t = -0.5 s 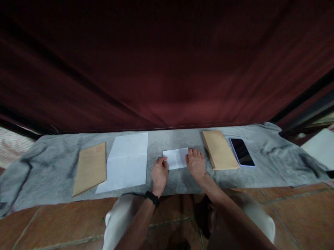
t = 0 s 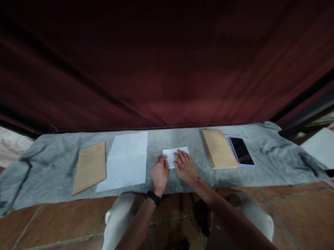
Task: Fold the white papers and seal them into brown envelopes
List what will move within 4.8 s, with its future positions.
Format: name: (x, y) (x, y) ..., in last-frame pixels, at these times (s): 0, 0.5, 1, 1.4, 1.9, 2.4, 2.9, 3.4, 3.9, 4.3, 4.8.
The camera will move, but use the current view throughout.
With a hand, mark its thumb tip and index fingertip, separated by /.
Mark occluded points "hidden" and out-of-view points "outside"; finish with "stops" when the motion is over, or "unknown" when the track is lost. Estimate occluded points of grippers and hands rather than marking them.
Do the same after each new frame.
left hand: (165, 161)/(166, 158) (171, 165)/(173, 157) (179, 175)/(174, 161) (178, 178)/(170, 163) (179, 179)/(171, 164) (174, 176)/(169, 163) (174, 165)/(172, 154) (169, 163)/(167, 153) (171, 163)/(169, 153) (167, 161)/(168, 152) (167, 155)/(170, 153)
right hand: (176, 163)/(175, 154) (176, 163)/(175, 154) (179, 164)/(179, 154) (186, 163)/(187, 153) (172, 169)/(169, 160) (181, 164)/(179, 155) (183, 164)/(181, 155) (188, 163)/(187, 154) (178, 169)/(177, 158) (184, 167)/(181, 158) (186, 161)/(180, 160)

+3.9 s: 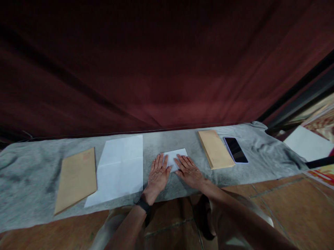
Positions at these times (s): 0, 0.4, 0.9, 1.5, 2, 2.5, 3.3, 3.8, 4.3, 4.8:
left hand: (169, 167)/(167, 156) (166, 164)/(165, 155) (166, 158)/(168, 156) (165, 161)/(166, 163) (163, 164)/(162, 162) (164, 160)/(164, 155) (168, 162)/(161, 153) (159, 159)/(159, 151) (160, 159)/(157, 152) (162, 156)/(162, 155)
right hand: (178, 172)/(175, 161) (183, 169)/(179, 160) (186, 163)/(179, 163) (185, 153)/(181, 146) (174, 165)/(172, 156) (174, 162)/(171, 155) (178, 162)/(178, 152) (181, 161)/(180, 151) (172, 176)/(170, 161) (178, 165)/(169, 158)

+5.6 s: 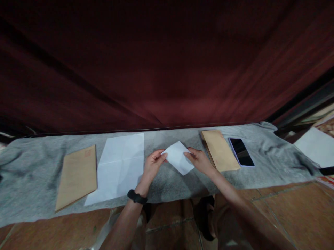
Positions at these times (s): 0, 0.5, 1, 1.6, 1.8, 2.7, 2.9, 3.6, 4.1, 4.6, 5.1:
brown envelope with red stamp mark: (77, 176) (77, 176) (77, 176) (77, 176) (77, 176) (77, 176) (77, 176) (77, 176) (79, 172) (75, 173) (108, 165)
left hand: (167, 154)/(168, 153) (169, 158)/(166, 161) (173, 166)/(169, 165) (171, 168)/(166, 169) (171, 169)/(165, 170) (176, 166)/(168, 154) (176, 166)/(167, 155) (165, 163)/(159, 153) (86, 184)/(63, 192) (73, 189)/(59, 196) unknown
right hand: (185, 154)/(188, 160) (188, 151)/(186, 152) (176, 164)/(172, 155) (177, 181)/(179, 164) (181, 179)/(184, 163) (183, 174)/(183, 162) (185, 171)/(185, 160) (188, 161)/(190, 153) (188, 161)/(190, 160) (188, 162)/(190, 161) (188, 157)/(190, 153)

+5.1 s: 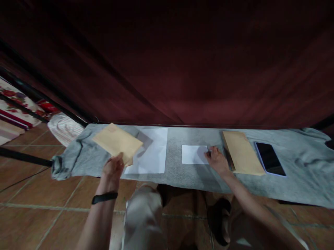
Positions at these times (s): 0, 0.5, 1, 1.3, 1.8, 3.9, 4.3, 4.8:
brown envelope with red stamp mark: (142, 146) (172, 143) (168, 149) (175, 152) (175, 158) (185, 168) (178, 161) (170, 156)
right hand: (206, 153)/(208, 150) (190, 155)/(187, 152) (189, 155)/(187, 153) (191, 154)/(188, 153) (191, 158)/(189, 156) unknown

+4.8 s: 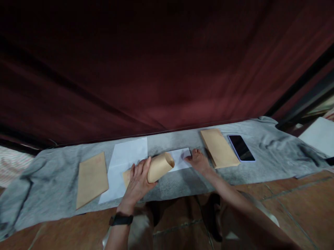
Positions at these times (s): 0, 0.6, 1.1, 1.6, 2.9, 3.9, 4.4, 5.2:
small folded white paper: (178, 159) (179, 160) (184, 158) (186, 153) (186, 160) (186, 163) stops
left hand: (153, 180)/(150, 159) (151, 180)/(146, 159) (152, 180)/(145, 158) (154, 180)/(148, 157) (157, 178)/(159, 159) (158, 178)/(165, 157) (157, 178)/(165, 157) (159, 182)/(161, 158)
right hand: (187, 158)/(192, 154) (188, 159)/(189, 156) (194, 157)/(191, 155) (195, 148)/(194, 147) (196, 157)/(196, 160) (196, 160)/(195, 161) (196, 160)/(195, 161) (192, 165)/(191, 165)

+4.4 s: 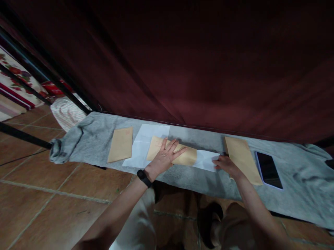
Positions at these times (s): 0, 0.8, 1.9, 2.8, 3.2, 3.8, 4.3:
small folded white paper: (206, 160) (200, 161) (197, 163) (197, 156) (198, 156) (198, 156) hidden
brown envelope with red stamp mark: (172, 153) (172, 156) (175, 157) (178, 156) (179, 156) (179, 156) (185, 151)
left hand: (173, 163)/(186, 147) (172, 168)/(181, 148) (175, 170)/(183, 147) (178, 169)/(186, 147) (179, 169)/(186, 147) (179, 169)/(187, 148) (179, 160)/(174, 146)
right hand: (213, 162)/(212, 163) (207, 165)/(206, 165) (198, 163)/(199, 167) (196, 162)/(195, 161) (197, 161)/(196, 160) (197, 162)/(198, 160) (200, 159)/(203, 150)

